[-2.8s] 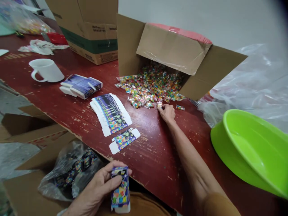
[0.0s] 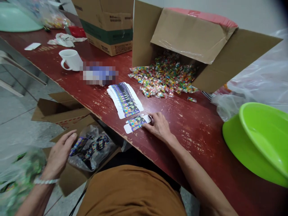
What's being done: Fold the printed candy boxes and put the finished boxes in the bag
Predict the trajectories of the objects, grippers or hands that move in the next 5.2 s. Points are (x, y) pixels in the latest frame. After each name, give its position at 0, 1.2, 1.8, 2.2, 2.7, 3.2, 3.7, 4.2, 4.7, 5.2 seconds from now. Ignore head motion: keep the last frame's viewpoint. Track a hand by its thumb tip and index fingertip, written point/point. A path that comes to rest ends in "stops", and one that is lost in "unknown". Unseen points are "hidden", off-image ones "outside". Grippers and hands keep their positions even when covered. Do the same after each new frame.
printed candy box: (137, 122) (147, 155) (136, 145) (145, 132) (143, 141) (140, 143) (141, 139) (141, 137) (141, 138) (140, 141)
left hand: (77, 133)/(78, 131) (153, 161)/(155, 160) (142, 144)/(144, 147) (150, 136)/(146, 127) (145, 131)/(144, 128) (142, 126)/(148, 127) (141, 121)/(150, 123) (144, 120)/(150, 119) (143, 123)/(149, 121) (144, 123)/(150, 124)
right hand: (144, 123)/(148, 116) (151, 137)/(152, 136) (143, 138)/(143, 122) (151, 127)/(151, 129) (150, 127)/(151, 129) (148, 131)/(146, 131) (146, 126)/(148, 128) (146, 123)/(149, 127) (144, 124)/(146, 128) (145, 128)/(146, 132)

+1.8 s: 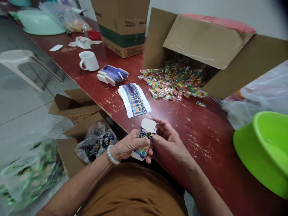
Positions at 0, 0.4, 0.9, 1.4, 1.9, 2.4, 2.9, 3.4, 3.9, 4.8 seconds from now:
printed candy box: (144, 142) (155, 132) (152, 140) (149, 141) (151, 137) (150, 135) (150, 136) (149, 139) (147, 137) (120, 159)
left hand: (152, 142)/(152, 145) (159, 135)/(154, 126) (153, 130)/(153, 128) (151, 125)/(156, 127) (151, 121)/(158, 124) (153, 120)/(158, 120) (152, 122)/(157, 122) (152, 123)/(157, 124) (151, 125)/(157, 125) (120, 158)/(122, 153)
right hand: (153, 136)/(152, 121) (160, 127)/(159, 129) (159, 127)/(160, 129) (156, 130)/(154, 130) (155, 126)/(157, 128) (155, 123)/(157, 127) (153, 124)/(154, 127) (153, 127)/(155, 131) (151, 133)/(151, 134) (169, 107)/(168, 109)

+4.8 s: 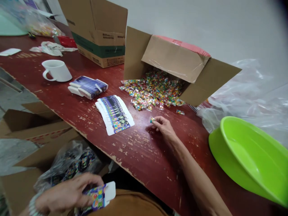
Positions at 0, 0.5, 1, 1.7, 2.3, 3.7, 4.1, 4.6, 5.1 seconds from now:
printed candy box: (96, 197) (122, 165) (123, 166) (124, 176) (122, 174) hidden hidden hidden hidden
printed candy box: hidden hidden hidden hidden hidden hidden hidden (126, 133) (129, 158)
printed candy box: hidden hidden hidden hidden hidden hidden hidden (125, 137) (128, 164)
wrapped candy: (153, 121) (130, 155) hidden hidden hidden hidden hidden hidden hidden
left hand: (97, 195)/(100, 185) (124, 175)/(129, 163) (126, 174)/(131, 157) (128, 153)/(135, 159) (125, 148)/(135, 144) (118, 129)/(113, 118) (121, 127)/(116, 120) (126, 132)/(119, 132) (133, 152)/(136, 161)
right hand: (152, 121)/(152, 122) (132, 151)/(133, 142) (130, 161)/(124, 158) (131, 157)/(130, 158) (130, 157)/(127, 161) (126, 160)/(124, 152) (128, 155)/(124, 152) (137, 140)/(141, 131) (139, 146)/(142, 133)

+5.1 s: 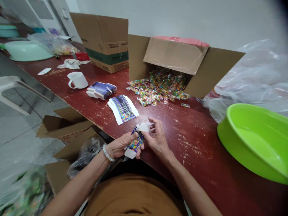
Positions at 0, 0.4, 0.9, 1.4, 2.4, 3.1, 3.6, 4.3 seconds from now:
printed candy box: (136, 140) (141, 135) (144, 135) (139, 145) (143, 139) (145, 135) (143, 143) (142, 142)
printed candy box: (135, 142) (139, 134) (138, 130) (145, 128) stops
left hand: (138, 133)/(143, 143) (143, 127)/(146, 143) (142, 120)/(143, 126) (152, 144)/(147, 152) (152, 151)/(151, 144) (146, 135)/(137, 122) (146, 132)/(143, 131) (141, 124)/(151, 128)
right hand: (144, 132)/(146, 122) (143, 133)/(145, 125) (151, 132)/(153, 133) (150, 139)/(149, 142) (147, 146)/(145, 118) (150, 129)/(152, 122) (148, 131)/(148, 128) (146, 129)/(145, 130)

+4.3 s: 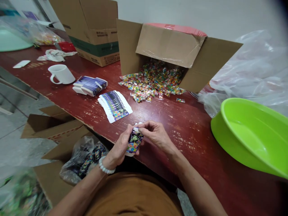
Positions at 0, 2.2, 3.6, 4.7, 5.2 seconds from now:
printed candy box: (134, 142) (105, 160) (128, 151) (128, 150) (130, 154)
left hand: (133, 124)/(144, 127) (107, 157)/(113, 154) (129, 135)/(137, 142) (127, 132)/(138, 135) (127, 133)/(136, 135)
right hand: (137, 129)/(137, 130) (158, 106)/(159, 103) (137, 137)/(140, 128) (130, 138)/(132, 140) (130, 162)/(128, 140)

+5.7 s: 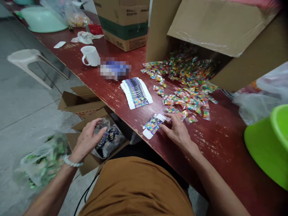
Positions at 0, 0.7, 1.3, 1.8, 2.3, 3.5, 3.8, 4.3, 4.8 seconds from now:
printed candy box: (153, 125) (153, 129) (143, 145) (158, 134) (157, 140) (153, 140) stops
left hand: (110, 127)/(108, 120) (157, 133)/(152, 117) (150, 152)/(160, 152) (166, 139)/(161, 134) (160, 134)/(154, 125) (150, 119)/(161, 128) (151, 120)/(161, 129) (155, 121)/(162, 126) (153, 120)/(160, 126)
right hand: (160, 125)/(163, 116) (161, 124)/(164, 120) (156, 132)/(158, 118) (162, 129)/(161, 123) (161, 127)/(160, 127) (157, 127)/(156, 127) (157, 125)/(156, 126) (158, 126)/(156, 127) (159, 129)/(153, 129)

